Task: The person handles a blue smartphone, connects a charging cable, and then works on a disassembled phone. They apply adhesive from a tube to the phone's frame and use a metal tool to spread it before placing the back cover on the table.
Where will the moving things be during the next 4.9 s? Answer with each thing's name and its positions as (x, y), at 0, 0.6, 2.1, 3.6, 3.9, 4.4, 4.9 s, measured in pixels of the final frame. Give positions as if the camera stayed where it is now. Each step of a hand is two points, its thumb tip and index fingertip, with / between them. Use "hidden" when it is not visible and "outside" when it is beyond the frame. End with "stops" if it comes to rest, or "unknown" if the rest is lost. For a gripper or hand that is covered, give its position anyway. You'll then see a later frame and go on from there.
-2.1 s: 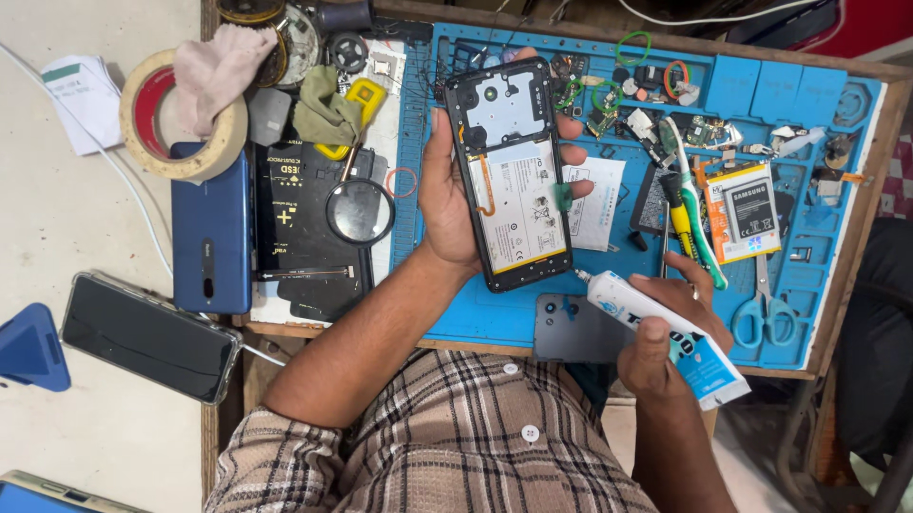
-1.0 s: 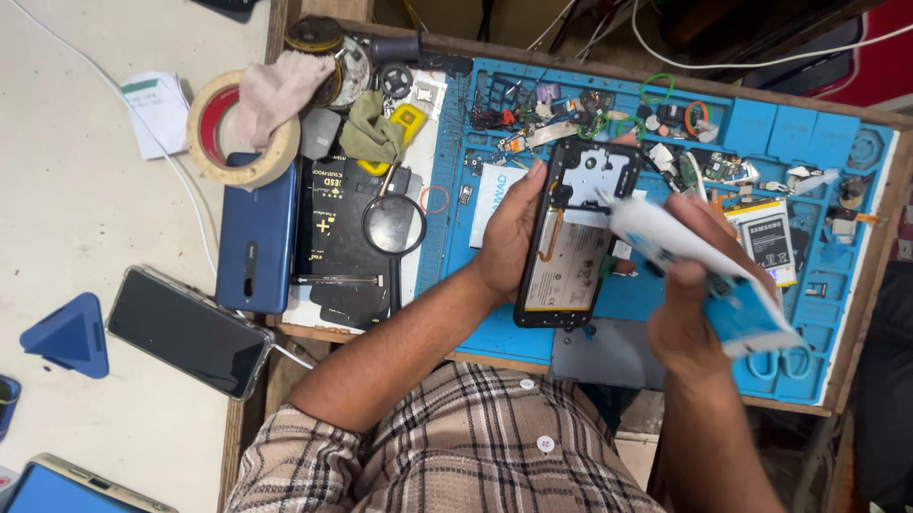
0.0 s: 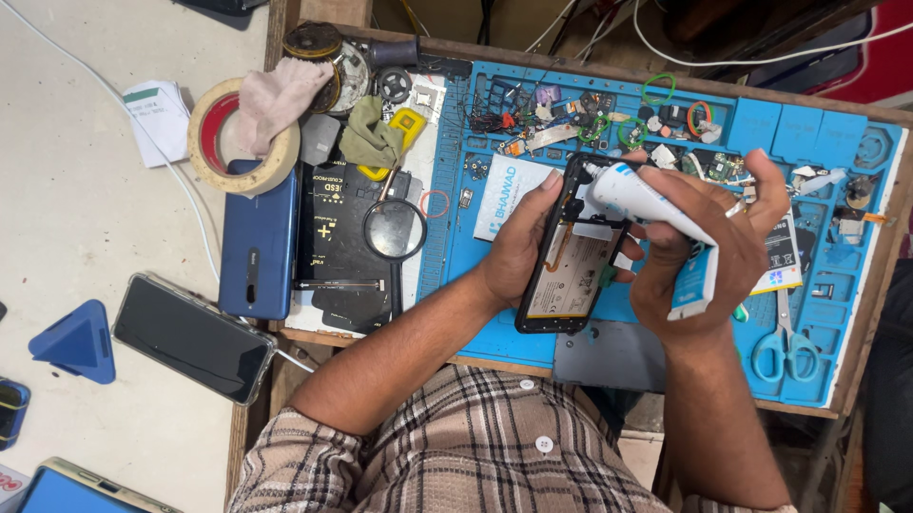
opened black phone with exposed battery: (575, 244) (580, 241) (574, 230) (568, 216) (562, 211) (574, 228) (562, 218)
white and blue T-7000 glue tube: (662, 228) (642, 248) (596, 294) (582, 317) (570, 340) (630, 299) (807, 286)
left hand: (554, 170)/(632, 164) (555, 169)/(631, 163) (538, 156)/(616, 156) (528, 146)/(603, 159) (519, 141)/(592, 154) (540, 151)/(614, 167) (503, 139)/(597, 155)
right hand: (651, 222)/(645, 176) (637, 234)/(629, 200) (588, 278)/(589, 253) (567, 303)/(569, 281) (552, 324)/(557, 302) (624, 286)/(613, 246) (839, 291)/(753, 279)

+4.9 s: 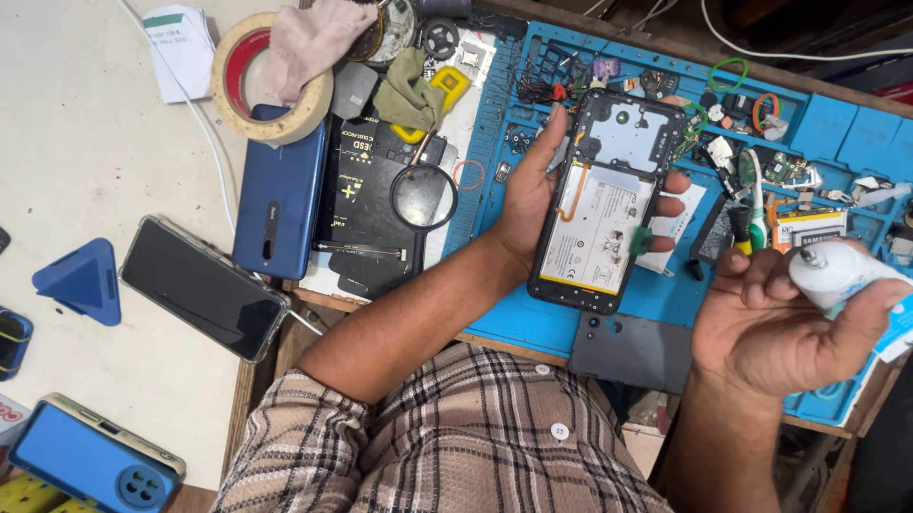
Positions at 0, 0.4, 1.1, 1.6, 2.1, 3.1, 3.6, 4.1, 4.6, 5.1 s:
opened black phone with exposed battery: (606, 201) (604, 193) (594, 182) (599, 181) (598, 181) (608, 195) (612, 193) stops
white and blue T-7000 glue tube: (859, 299) (842, 327) (793, 366) (731, 360) (724, 358) (760, 305) (718, 336) (706, 330) (735, 345) (770, 268)
left hand: (553, 107)/(656, 136) (550, 105)/(651, 118) (530, 106)/(649, 112) (531, 104)/(655, 112) (534, 107)/(653, 113) (541, 114)/(671, 120) (548, 117)/(666, 128) (559, 128)/(671, 150) (556, 123)/(671, 143) (553, 123)/(670, 144)
right hand: (894, 308)/(799, 286) (839, 323)/(793, 286) (741, 330)/(756, 293) (696, 323)/(696, 286) (684, 318)/(689, 285) (752, 282)/(725, 241) (686, 304)/(691, 268) (674, 293)/(681, 256) (713, 310)/(726, 265) (717, 258)/(779, 204)

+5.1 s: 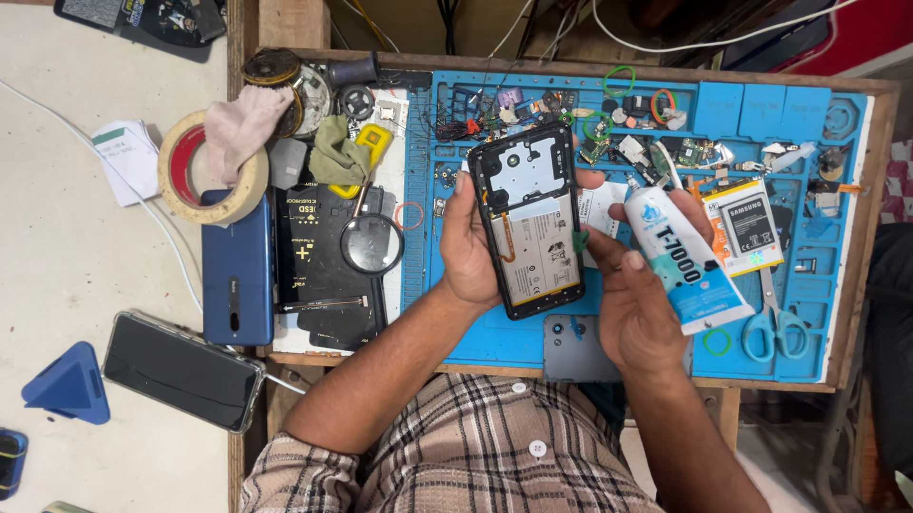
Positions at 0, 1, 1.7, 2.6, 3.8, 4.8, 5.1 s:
opened black phone with exposed battery: (529, 219) (538, 217) (531, 225) (531, 227) (541, 226) (552, 246) (552, 245)
white and blue T-7000 glue tube: (682, 259) (614, 309) (590, 262) (612, 289) (683, 295) (717, 238) (709, 244)
left hand: (459, 168)/(564, 167) (475, 165)/(580, 173) (476, 156)/(578, 159) (471, 148)/(579, 138) (476, 149)/(584, 148) (502, 173)/(599, 175) (502, 175)/(594, 179)
right hand: (633, 259)/(678, 199) (573, 274)/(615, 258) (564, 259)/(594, 234) (580, 275)/(606, 242) (624, 266)/(679, 223) (683, 201)/(662, 161) (685, 207)/(659, 178)

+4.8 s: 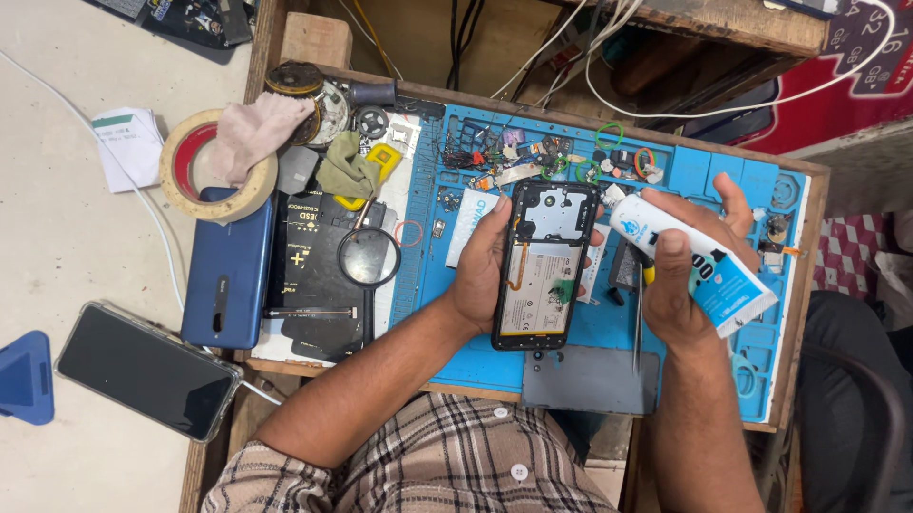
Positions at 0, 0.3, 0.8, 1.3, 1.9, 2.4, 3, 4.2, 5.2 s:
opened black phone with exposed battery: (544, 265) (543, 264) (542, 263) (537, 256) (527, 250) (513, 239) (510, 239) (520, 241) (523, 240)
white and blue T-7000 glue tube: (693, 262) (686, 268) (658, 281) (639, 312) (621, 342) (743, 384) (714, 215) (579, 216) (595, 215)
small black glue cap: (615, 296) (615, 296) (615, 296) (615, 296) (615, 296) (615, 296) (615, 296) hidden (670, 249)
left hand: (503, 194)/(589, 205) (503, 196)/(585, 208) (504, 195)/(587, 206) (493, 190)/(574, 199) (477, 184)/(562, 188) (454, 178)/(542, 176) (447, 174)/(548, 179) (458, 172)/(559, 176) (461, 168)/(575, 179)
right hand: (668, 227)/(647, 195) (668, 233)/(642, 210) (649, 253)/(634, 233) (632, 283)/(621, 272) (613, 316)/(606, 305) (718, 373)/(687, 346) (688, 269)/(687, 233) (597, 321)/(610, 301) (668, 261)/(669, 246)

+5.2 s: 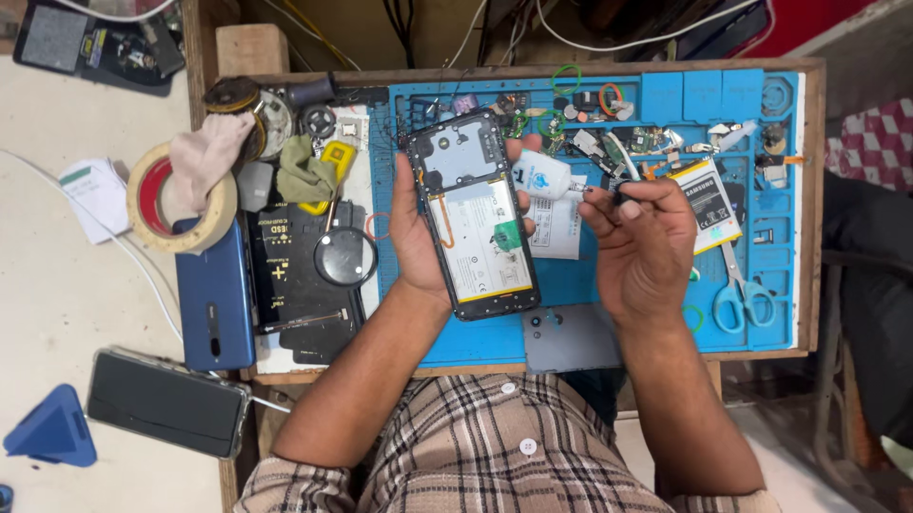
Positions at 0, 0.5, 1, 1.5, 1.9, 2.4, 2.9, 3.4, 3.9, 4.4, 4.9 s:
opened black phone with exposed battery: (472, 215) (478, 219) (481, 223) (491, 232) (487, 231) (498, 238) (501, 242) (532, 271) (541, 280) (494, 242) (443, 196)
white and blue T-7000 glue tube: (541, 175) (542, 178) (545, 184) (554, 189) (550, 189) (560, 198) (565, 205) (591, 254) (596, 264) (676, 137) (570, 172)
small black glue cap: (621, 197) (613, 197) (609, 198) (609, 201) (609, 203) (583, 215) (591, 215) hidden hidden hidden (624, 223)
left hand: (393, 154)/(513, 141) (399, 155)/(515, 147) (401, 159)/(516, 151) (411, 171)/(522, 150) (409, 168)/(517, 148) (419, 173)/(528, 158) (434, 172)/(537, 167) (499, 198)/(572, 218) (514, 211)/(569, 244) (436, 180)/(521, 181) (362, 161)/(469, 136)
right hand: (632, 206)/(632, 191) (616, 204)/(625, 192) (612, 202)/(622, 192) (621, 196)/(628, 195) (623, 198)/(627, 196) (594, 213)/(600, 208) (598, 208)/(598, 222) (624, 239)/(602, 260) (629, 258)/(613, 265) (680, 204)/(705, 183) (598, 285)/(642, 228)

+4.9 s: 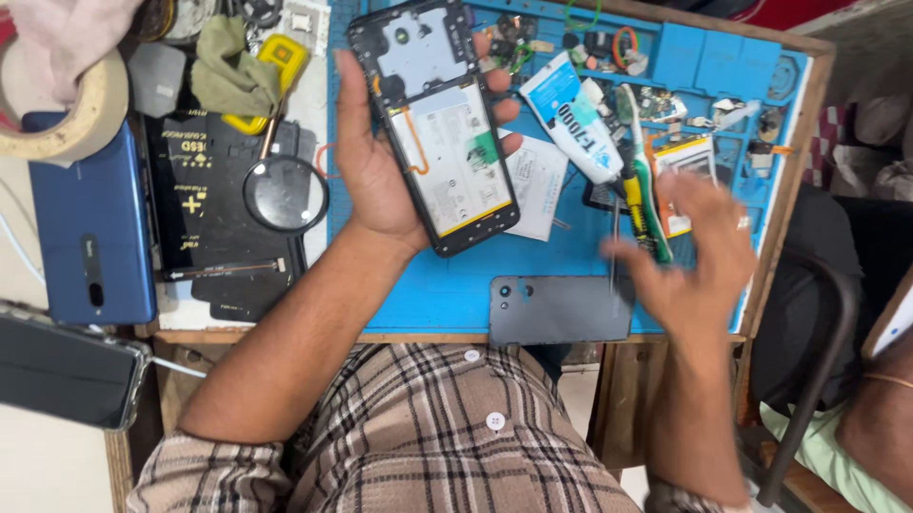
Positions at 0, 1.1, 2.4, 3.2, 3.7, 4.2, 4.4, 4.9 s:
opened black phone with exposed battery: (434, 125) (408, 115) (477, 195) (452, 178) (484, 195) (467, 166) stops
grey phone back cover: (561, 309) (586, 247) (544, 241) (523, 213) (525, 352) (634, 249) (624, 216) (623, 198)
left hand: (330, 60)/(476, 49) (278, 63)/(442, 32) (483, 200)/(584, 159) (457, 206)/(561, 130) (387, 190)/(553, 132) (362, 75)/(528, 73) (361, 70)/(522, 74) (370, 71)/(519, 77)
right hand: (589, 251)/(652, 193) (624, 270)/(657, 246) (634, 143)/(643, 119) (624, 277)/(535, 270) (627, 372)/(502, 334) (688, 331)/(578, 266) (674, 294)/(592, 241) (676, 278)/(591, 230)

